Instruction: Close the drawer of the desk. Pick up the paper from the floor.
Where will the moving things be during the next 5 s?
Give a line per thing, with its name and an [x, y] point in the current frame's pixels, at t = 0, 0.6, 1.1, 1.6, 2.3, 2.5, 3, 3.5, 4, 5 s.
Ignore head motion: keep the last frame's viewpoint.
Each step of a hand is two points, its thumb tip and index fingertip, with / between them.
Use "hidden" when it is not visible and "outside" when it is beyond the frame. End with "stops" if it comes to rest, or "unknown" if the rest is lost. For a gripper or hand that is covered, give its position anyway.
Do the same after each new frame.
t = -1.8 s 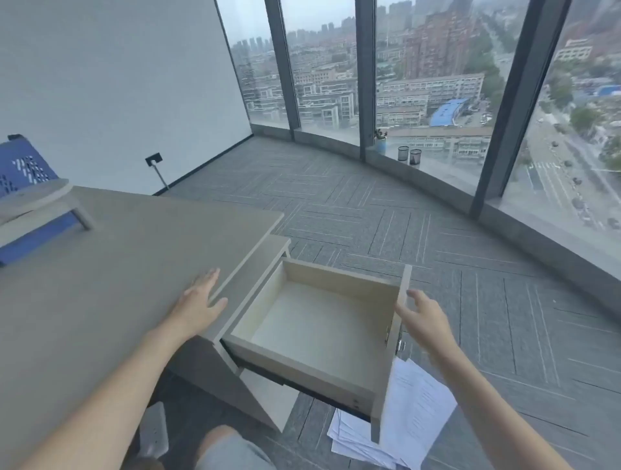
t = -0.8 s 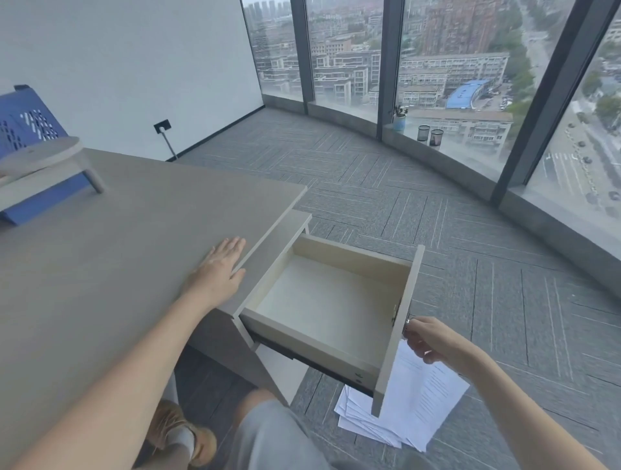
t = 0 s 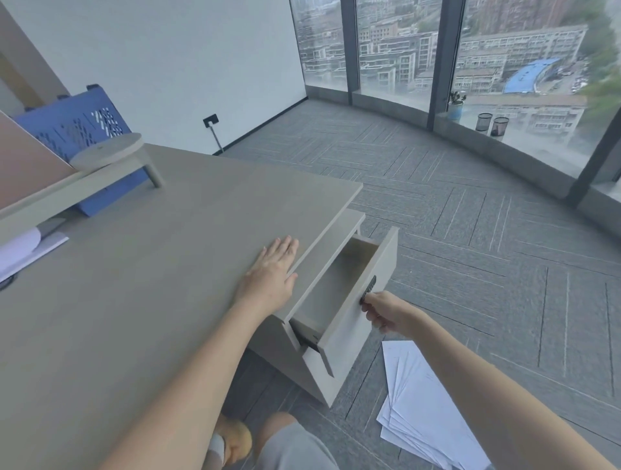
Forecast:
light wood desk drawer: [347, 294] [334, 286] [331, 277] stops
stack of white printed papers: [427, 407] [427, 407] [427, 407] [427, 407] [427, 407] [427, 407] [427, 407] [427, 407] [440, 399] [438, 413]
left hand: [292, 268]/[292, 234] [293, 268]/[293, 234] [293, 268]/[293, 234] [293, 268]/[293, 234] [292, 268]/[293, 234] [292, 268]/[293, 235] [313, 257]/[307, 238] [407, 320]/[405, 317] [413, 361]/[407, 362] [400, 380]/[387, 369]
right hand: [368, 303]/[369, 310] [340, 292]/[339, 297] [332, 289]/[332, 292] [335, 288]/[331, 294] [344, 294]/[338, 287] [341, 292]/[338, 287] [425, 329]/[426, 329] [475, 371]/[483, 369] [483, 405]/[490, 407] [498, 431]/[507, 439]

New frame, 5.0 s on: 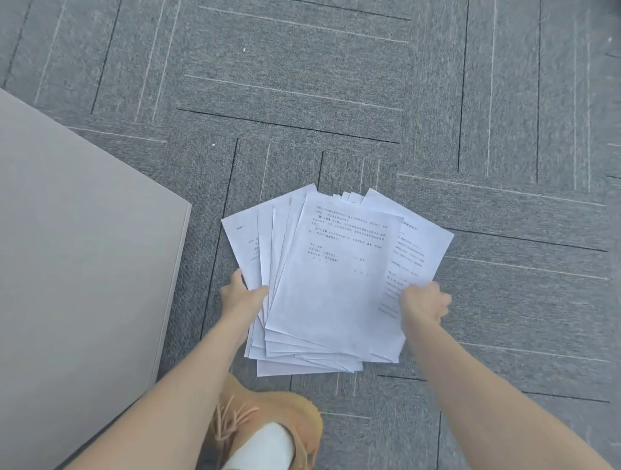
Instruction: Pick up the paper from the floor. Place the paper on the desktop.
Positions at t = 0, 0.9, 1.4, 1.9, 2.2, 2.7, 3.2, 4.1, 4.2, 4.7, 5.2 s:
stack of white printed papers: [332, 281] [322, 279] [332, 281] [324, 281] [330, 263] hidden hidden hidden hidden hidden hidden
left hand: [265, 286]/[241, 269] [276, 288]/[257, 285] [284, 301]/[282, 286] [293, 301]/[288, 291] [291, 273]/[285, 261] unknown
right hand: [415, 291]/[424, 291] [377, 285]/[371, 271] [369, 301]/[398, 275] [371, 285]/[380, 276] [386, 265]/[394, 266] unknown

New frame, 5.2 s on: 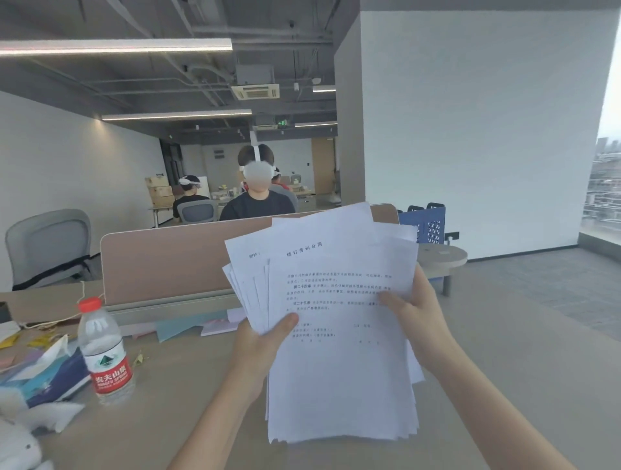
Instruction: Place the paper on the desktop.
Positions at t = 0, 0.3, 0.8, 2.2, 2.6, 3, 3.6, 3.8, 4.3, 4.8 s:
stack of white printed papers: [335, 325] [336, 331] [334, 341] [337, 349] [335, 340] [341, 343] [339, 331] [339, 329] [386, 344] [472, 347]
left hand: [298, 316]/[297, 303] [300, 319]/[295, 303] [303, 317]/[307, 304] [303, 350]/[306, 342] [308, 351]/[305, 337] [314, 361]/[312, 360] [318, 361]/[318, 357] [320, 363]/[322, 362] [356, 342]/[366, 347] [426, 349]/[413, 325]
right hand: [385, 299]/[379, 262] [378, 289]/[383, 256] [365, 268]/[385, 225] [366, 329]/[370, 313] [363, 324]/[384, 310] [373, 355]/[382, 351] [385, 362]/[392, 370] [383, 378]/[384, 378] [442, 371]/[429, 355] [529, 365]/[510, 355]

